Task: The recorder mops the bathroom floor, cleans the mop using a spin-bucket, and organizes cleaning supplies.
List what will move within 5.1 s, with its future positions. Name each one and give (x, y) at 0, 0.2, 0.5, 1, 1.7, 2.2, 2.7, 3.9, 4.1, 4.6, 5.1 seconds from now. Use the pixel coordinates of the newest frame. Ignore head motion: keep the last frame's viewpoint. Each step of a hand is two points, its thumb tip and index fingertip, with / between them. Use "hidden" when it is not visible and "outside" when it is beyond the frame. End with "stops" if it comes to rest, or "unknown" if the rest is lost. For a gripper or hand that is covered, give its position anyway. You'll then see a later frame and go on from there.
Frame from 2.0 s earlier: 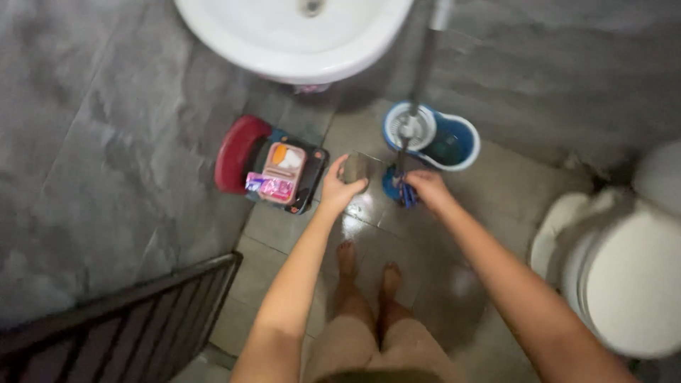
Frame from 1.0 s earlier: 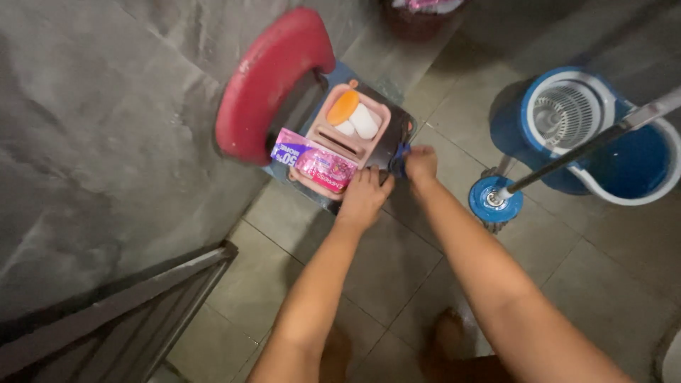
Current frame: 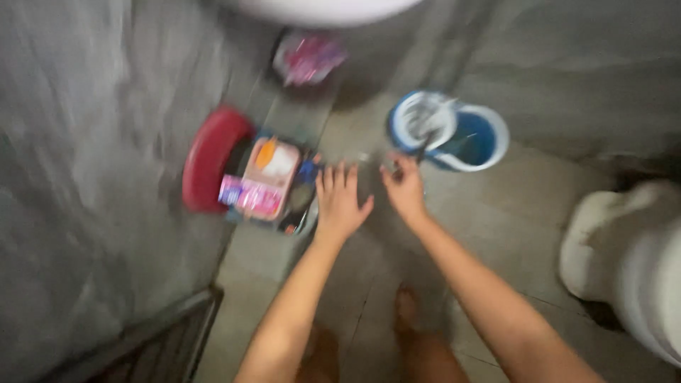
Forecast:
left hand: (370, 198)/(352, 163) (431, 223)/(416, 177) (584, 283)/(596, 211) outside outside outside outside outside outside outside outside
right hand: (383, 170)/(391, 156) (439, 195)/(450, 176) (616, 242)/(657, 215) outside outside outside outside outside outside outside outside

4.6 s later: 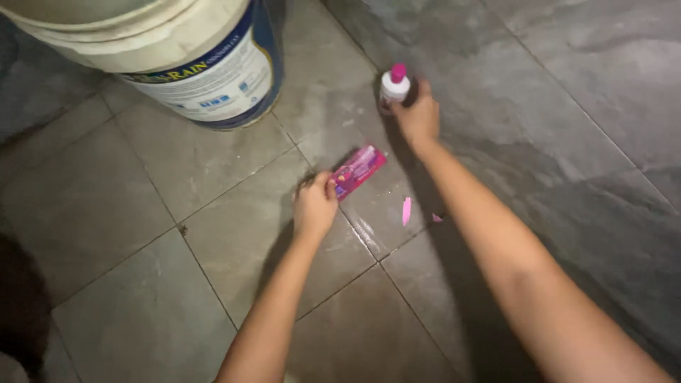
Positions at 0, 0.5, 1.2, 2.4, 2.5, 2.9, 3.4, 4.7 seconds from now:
pink plastic sachet: (355, 172) (326, 174) (265, 230) hidden hidden outside outside outside
white bottle with pink cap: (394, 88) (386, 103) (305, 189) hidden hidden hidden outside outside
left hand: (333, 181)/(332, 173) (318, 184)/(320, 182) (248, 247)/(250, 237) unknown
right hand: (392, 98)/(418, 76) (379, 101)/(397, 89) (292, 196)/(314, 148) unknown

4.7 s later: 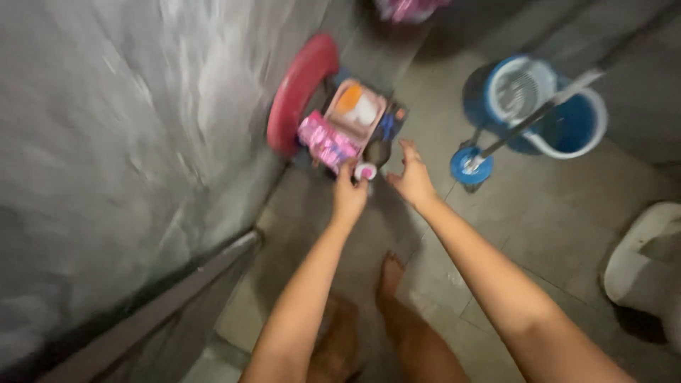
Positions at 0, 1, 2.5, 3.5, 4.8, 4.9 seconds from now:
white bottle with pink cap: (365, 172) hidden (387, 281) stops
spin mop with blue head: (564, 96) (564, 96) outside outside outside outside
left hand: (364, 177)/(355, 157) (647, 73)/(642, 25) outside outside outside (671, 292)/(679, 264)
right hand: (388, 176)/(401, 138) outside outside outside outside outside

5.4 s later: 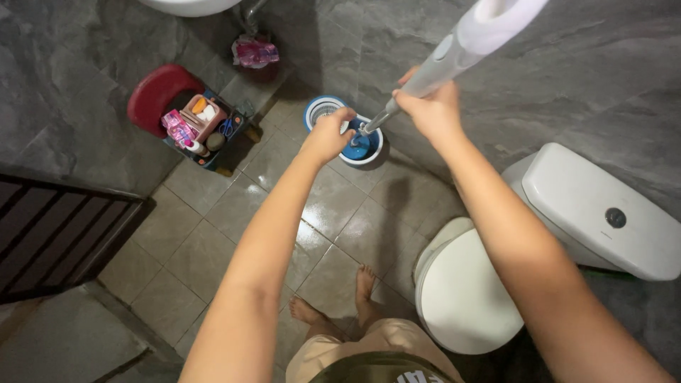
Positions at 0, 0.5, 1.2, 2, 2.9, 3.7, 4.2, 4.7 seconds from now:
spin mop with blue head: (410, 94) (394, 121) (345, 87) (321, 72) (344, 88) (344, 83) (352, 70) (351, 59)
left hand: (353, 132)/(353, 114) (345, 144)/(346, 125) (346, 114)/(343, 91) (325, 98)/(321, 76) (331, 120)/(321, 93) (330, 120)/(321, 85) (333, 121)/(321, 89) (321, 117)/(306, 85)
right hand: (397, 95)/(404, 83) (377, 126)/(384, 117) (328, 90)/(336, 77) (304, 64)/(314, 52) (326, 94)/(335, 81) (325, 92)/(334, 78) (335, 53)/(347, 48) (338, 45)/(350, 37)

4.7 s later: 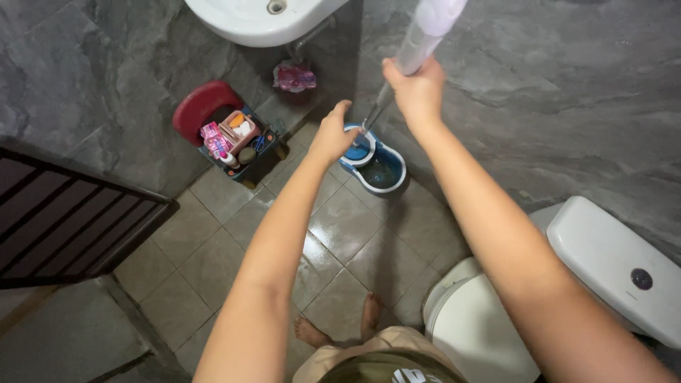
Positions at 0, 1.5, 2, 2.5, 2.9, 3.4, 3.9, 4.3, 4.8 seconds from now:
spin mop with blue head: (397, 77) (376, 95) (372, 117) (384, 103) (385, 95) (359, 120) (382, 106) (377, 103) (379, 79)
left hand: (360, 130)/(349, 101) (364, 135)/(342, 94) (362, 139)/(337, 95) (359, 145)/(333, 101) (359, 151)/(334, 103) (359, 151)/(332, 104) (357, 155)/(332, 110) (355, 156)/(335, 112) (366, 136)/(355, 94)
right hand: (387, 63)/(398, 58) (359, 104)/(361, 94) (363, 142)/(362, 126) (371, 107)/(371, 100) (367, 96)/(369, 88) (350, 135)/(345, 123) (366, 113)/(375, 104) (364, 110)/(369, 102) (366, 79)/(369, 73)

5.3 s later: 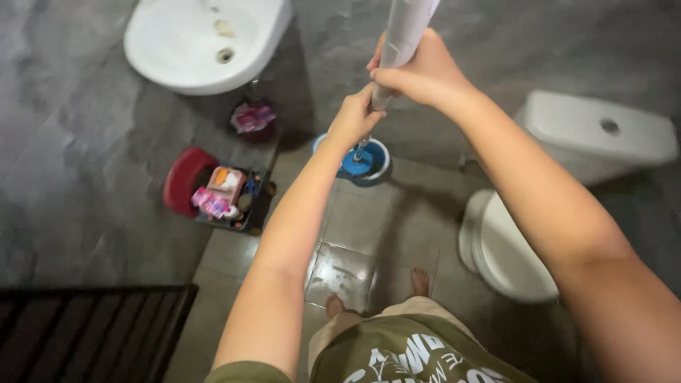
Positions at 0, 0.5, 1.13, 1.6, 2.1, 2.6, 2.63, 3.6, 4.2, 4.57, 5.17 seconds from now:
spin mop with blue head: (385, 85) (473, 126) (474, 204) (481, 187) (468, 135) (421, 195) (418, 200) (419, 206) (447, 151) (434, 178) (338, 277)
left hand: (384, 114)/(384, 87) (452, 149)/(458, 115) (479, 219)/(492, 205) (483, 207)/(503, 194) (479, 155)/(496, 137) (430, 223)/(437, 216) (427, 230)/(433, 223) (404, 232)/(424, 221) (440, 173)/(456, 147) (429, 216)/(436, 202) (354, 299)/(362, 285)
right hand: (379, 73)/(380, 65) (449, 130)/(459, 121) (473, 222)/(481, 211) (484, 204)/(495, 195) (473, 132)/(483, 123) (404, 221)/(415, 215) (401, 228)/(412, 221) (386, 241)/(397, 227) (418, 162)/(432, 151) (397, 200)/(419, 194) (319, 312)/(328, 307)

